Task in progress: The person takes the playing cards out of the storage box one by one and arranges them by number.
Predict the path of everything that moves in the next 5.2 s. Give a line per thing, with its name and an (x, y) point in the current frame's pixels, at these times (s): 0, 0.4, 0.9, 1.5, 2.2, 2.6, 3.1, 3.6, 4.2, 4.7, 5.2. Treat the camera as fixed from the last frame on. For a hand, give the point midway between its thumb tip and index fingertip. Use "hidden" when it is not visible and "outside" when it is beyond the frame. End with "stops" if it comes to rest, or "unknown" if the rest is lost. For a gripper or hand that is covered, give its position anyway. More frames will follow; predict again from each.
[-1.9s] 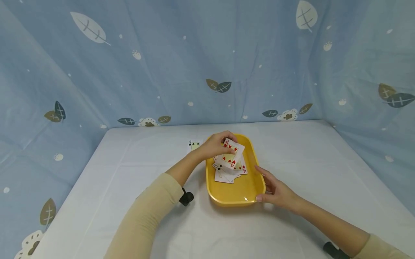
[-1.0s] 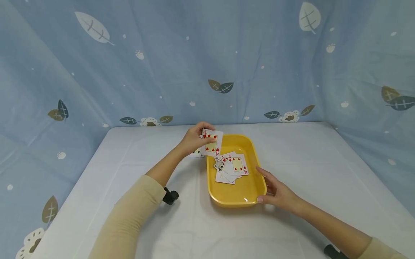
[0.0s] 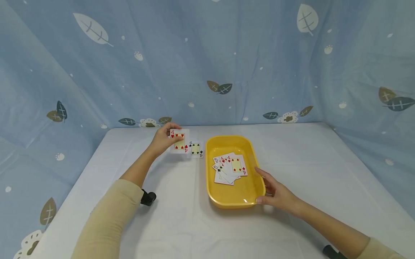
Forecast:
left hand: (180, 133) (178, 137) (176, 140) (177, 142) (175, 142) (180, 140) (192, 138) (204, 145) (218, 149) (231, 152) (239, 154)

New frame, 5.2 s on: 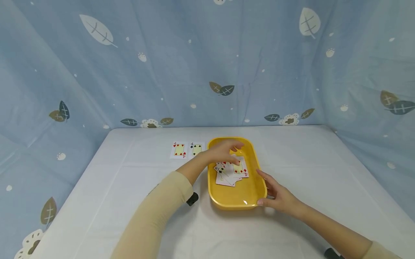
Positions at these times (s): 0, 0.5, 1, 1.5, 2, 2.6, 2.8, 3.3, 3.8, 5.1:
four of diamonds playing card: (239, 168) (239, 168) (239, 167) (240, 167) (243, 164) (245, 157) (243, 155) (241, 152) (235, 157) (188, 153)
left hand: (241, 155) (240, 164) (238, 165) (240, 165) (243, 157) (244, 150) (243, 148) (239, 145) (234, 150) (183, 145)

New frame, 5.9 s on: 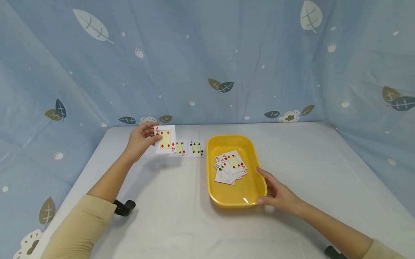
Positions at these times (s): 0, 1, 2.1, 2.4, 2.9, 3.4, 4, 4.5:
four of diamonds playing card: (165, 139) (158, 144) (160, 146) stops
left hand: (157, 130) (152, 135) (152, 140) (152, 141) (154, 141) (162, 134) (181, 136) (197, 135)

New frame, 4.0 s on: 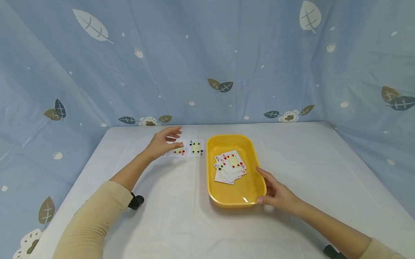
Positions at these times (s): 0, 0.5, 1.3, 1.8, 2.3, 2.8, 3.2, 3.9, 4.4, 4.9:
four of hearts playing card: (233, 161) (233, 161) (233, 161) (233, 161) (233, 161) (233, 161) (234, 163) (236, 166) (237, 159) (238, 153)
left hand: (180, 136) (197, 135) (224, 140) (232, 145) (235, 149) (230, 159) (230, 161) (231, 164) (236, 153) (236, 146)

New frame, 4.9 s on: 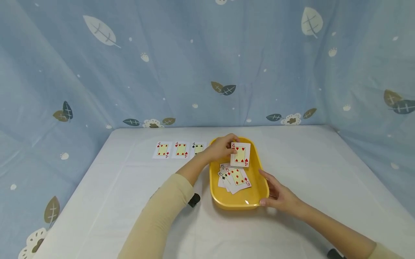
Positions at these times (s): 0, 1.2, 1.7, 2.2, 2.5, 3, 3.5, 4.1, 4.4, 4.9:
four of hearts playing card: (241, 155) (228, 142) (212, 137) (187, 135) (171, 130) (150, 132) (141, 137) (139, 143) (142, 146) (142, 147)
left hand: (238, 147) (224, 131) (207, 127) (182, 126) (165, 121) (143, 123) (133, 129) (132, 135) (134, 137) (134, 140)

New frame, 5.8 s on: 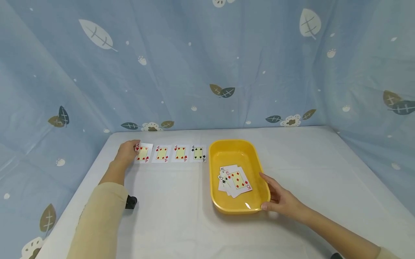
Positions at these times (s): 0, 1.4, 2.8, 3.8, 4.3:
left hand: (135, 148) (152, 150) (192, 157) (226, 172) (238, 178)

